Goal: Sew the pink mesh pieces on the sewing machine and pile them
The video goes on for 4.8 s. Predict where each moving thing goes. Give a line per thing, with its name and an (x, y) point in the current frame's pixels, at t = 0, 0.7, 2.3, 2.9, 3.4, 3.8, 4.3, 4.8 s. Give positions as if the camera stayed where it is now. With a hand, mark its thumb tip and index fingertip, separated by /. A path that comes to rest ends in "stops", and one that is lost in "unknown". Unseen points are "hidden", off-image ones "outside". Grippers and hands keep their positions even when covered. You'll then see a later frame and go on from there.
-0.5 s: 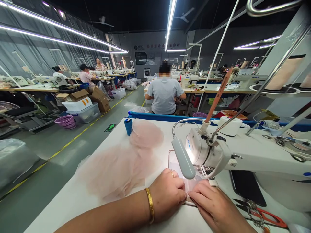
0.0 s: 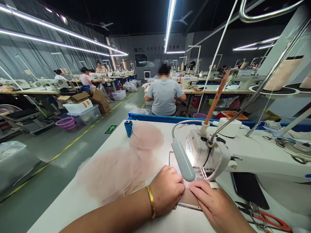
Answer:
pink mesh piece: hidden hidden (176, 190) (172, 188) (174, 186) (175, 190) (183, 197) (183, 194)
left hand: (182, 189)/(179, 192) (181, 180)/(182, 180) (167, 183)/(165, 178) unknown
right hand: (203, 193)/(190, 190) (199, 184)/(187, 176) (187, 199)/(177, 198) (192, 200)/(191, 204) (189, 196)/(188, 199) (192, 201)/(193, 206) (189, 206)/(194, 216) (191, 194)/(191, 197)

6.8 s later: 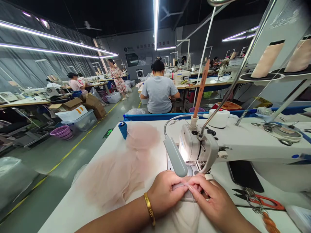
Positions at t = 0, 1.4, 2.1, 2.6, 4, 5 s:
pink mesh piece: (186, 192) (187, 192) (190, 192) (188, 188) (185, 180) (188, 188)
left hand: (188, 188)/(190, 191) (189, 195)/(188, 186) (182, 181)/(183, 190) (181, 185)/(181, 187) (178, 182)/(181, 180) (184, 190)/(179, 196)
right hand: (191, 185)/(189, 191) (191, 187)/(192, 195) (190, 180)/(189, 183) (195, 181)/(184, 176) (193, 184)/(189, 184) (197, 190)/(189, 191)

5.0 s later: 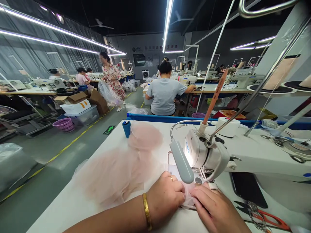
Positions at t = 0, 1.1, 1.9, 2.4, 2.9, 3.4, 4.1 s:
pink mesh piece: (189, 194) (186, 188) (186, 184) (193, 188) (194, 192) (189, 194) (188, 191)
left hand: (184, 196)/(179, 202) (182, 187)/(180, 192) (187, 196)/(179, 184) (182, 181)/(175, 182) (191, 208)/(180, 201) (187, 203)/(181, 199) (184, 192)/(178, 192)
right hand: (198, 197)/(190, 197) (198, 192)/(187, 188) (199, 187)/(191, 177) (214, 182)/(206, 182) (209, 189)/(196, 185) (204, 200)/(188, 195) (205, 197)/(188, 187)

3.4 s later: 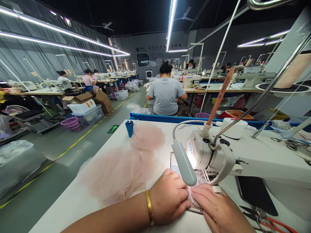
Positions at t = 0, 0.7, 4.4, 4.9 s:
blue thread spool: (130, 128) (130, 128) (119, 140) (121, 133)
left hand: (190, 205)/(183, 200) (187, 194)/(180, 193) (122, 137)/(119, 134) unknown
right hand: (207, 202)/(190, 196) (208, 199)/(191, 188) unknown

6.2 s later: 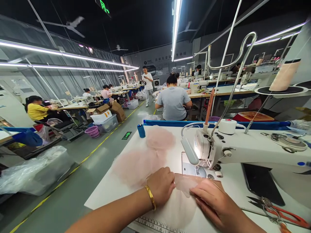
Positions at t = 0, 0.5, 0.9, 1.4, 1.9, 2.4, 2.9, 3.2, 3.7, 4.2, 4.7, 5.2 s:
pink mesh piece: (184, 188) (194, 194) (199, 187) (200, 185) (200, 186) (201, 187) (202, 189) (202, 189) (203, 189) (198, 185) (203, 189) (203, 186)
left hand: (174, 185)/(172, 184) (194, 195)/(191, 192) (199, 197)/(189, 182) (203, 188)/(194, 181) (202, 185)/(196, 185) (200, 186)/(197, 184) (200, 188)/(197, 185) (200, 188)/(197, 184) (203, 186)/(200, 187) (197, 184)/(195, 181) (198, 183)/(198, 188) (196, 181)/(197, 183)
right hand: (199, 199)/(191, 192) (202, 194)/(195, 202) (210, 189)/(210, 205) (205, 185)/(201, 181) (201, 182)/(203, 187) (204, 182)/(205, 191) (205, 185)/(205, 193) (205, 185)/(206, 194) (205, 185)/(209, 195) (202, 180)/(206, 190) (205, 179)/(201, 178) (209, 181)/(200, 176)

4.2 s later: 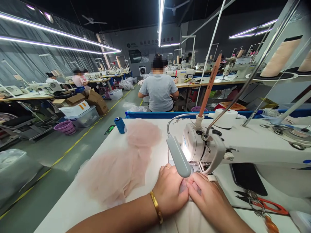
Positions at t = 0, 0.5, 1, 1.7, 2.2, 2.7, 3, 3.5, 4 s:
pink mesh piece: (186, 188) (191, 193) (191, 189) (190, 187) (189, 192) (194, 179) stops
left hand: (185, 187)/(183, 186) (186, 187)/(185, 193) (183, 184)/(185, 187) (183, 183)/(186, 180) (182, 203)/(180, 198) (179, 182)/(186, 179) (184, 182)/(185, 183) (190, 184)/(186, 187) (191, 186)/(188, 188)
right hand: (190, 182)/(194, 192) (193, 180)/(189, 178) (197, 181)/(187, 175) (198, 179)/(188, 174) (197, 203)/(192, 196) (201, 178)/(192, 172) (201, 178)/(192, 173) (200, 180)/(192, 177) (200, 182)/(194, 181)

